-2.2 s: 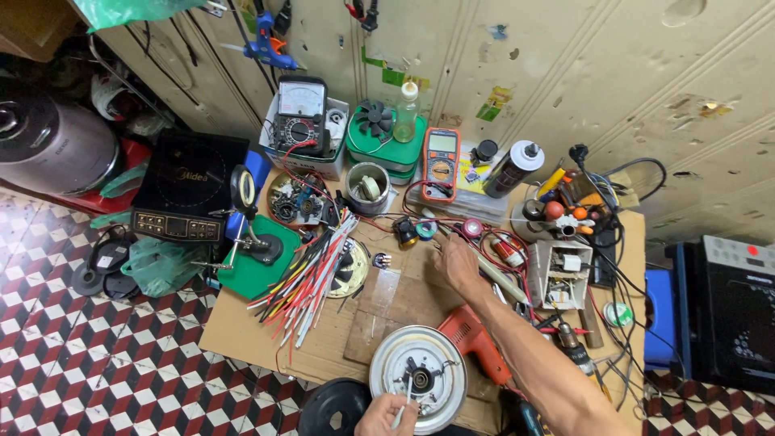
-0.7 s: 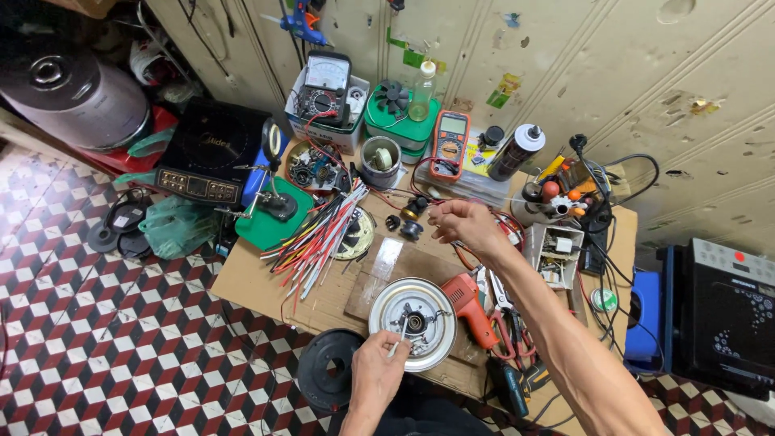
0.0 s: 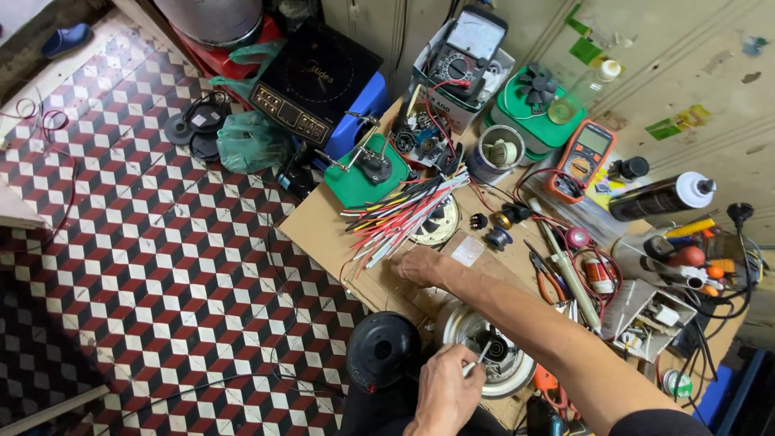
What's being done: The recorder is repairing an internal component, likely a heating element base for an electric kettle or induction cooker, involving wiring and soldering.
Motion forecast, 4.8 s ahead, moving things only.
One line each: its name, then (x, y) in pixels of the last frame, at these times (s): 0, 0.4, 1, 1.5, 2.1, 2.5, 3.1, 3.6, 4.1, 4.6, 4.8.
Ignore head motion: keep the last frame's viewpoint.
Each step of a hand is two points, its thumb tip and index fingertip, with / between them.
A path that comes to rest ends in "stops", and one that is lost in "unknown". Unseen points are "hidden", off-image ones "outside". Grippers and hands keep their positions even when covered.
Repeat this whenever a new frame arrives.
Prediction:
white sleeved wire: (473, 362) (476, 367) (478, 353) (493, 367) (477, 362) (477, 361) (477, 360) (485, 359) (478, 371) (470, 367) (468, 367)
left hand: (480, 366)/(473, 360) (483, 373)/(476, 367) (486, 366)/(479, 366) (497, 381)/(493, 380) (472, 381)/(469, 366) (472, 374)/(473, 366) (483, 374)/(481, 367) (489, 376)/(490, 366) (498, 376)/(494, 367) (490, 371)/(484, 365) (488, 368)/(480, 365)
right hand: (411, 276)/(401, 269) (411, 272)/(419, 270) (576, 396)/(572, 375) (519, 408)/(517, 398) (441, 320)/(434, 330) (500, 322)/(485, 319) (492, 381)/(485, 374) (505, 382)/(485, 382) (510, 384)/(491, 387) (522, 382)/(499, 378) (569, 400)/(547, 388)

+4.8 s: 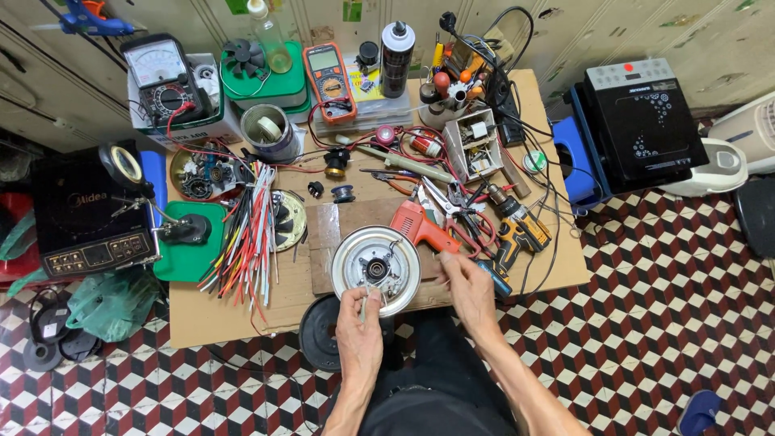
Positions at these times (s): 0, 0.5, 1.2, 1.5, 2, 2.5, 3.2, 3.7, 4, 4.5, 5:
orange soldering gun: (415, 225) (417, 219) (507, 276) (495, 296) (490, 297) (494, 300) (492, 300) stops
white sleeved wire: (363, 306) (382, 298) (379, 297) stops
left hand: (375, 294)/(374, 296) (392, 285)/(391, 289) (389, 283)/(385, 285) stops
right hand: (442, 258)/(433, 262) (436, 242)/(436, 213) (473, 295)/(470, 292) (462, 313)/(457, 308) (457, 312)/(451, 309) (462, 313)/(453, 311) (461, 312)/(451, 312) stops

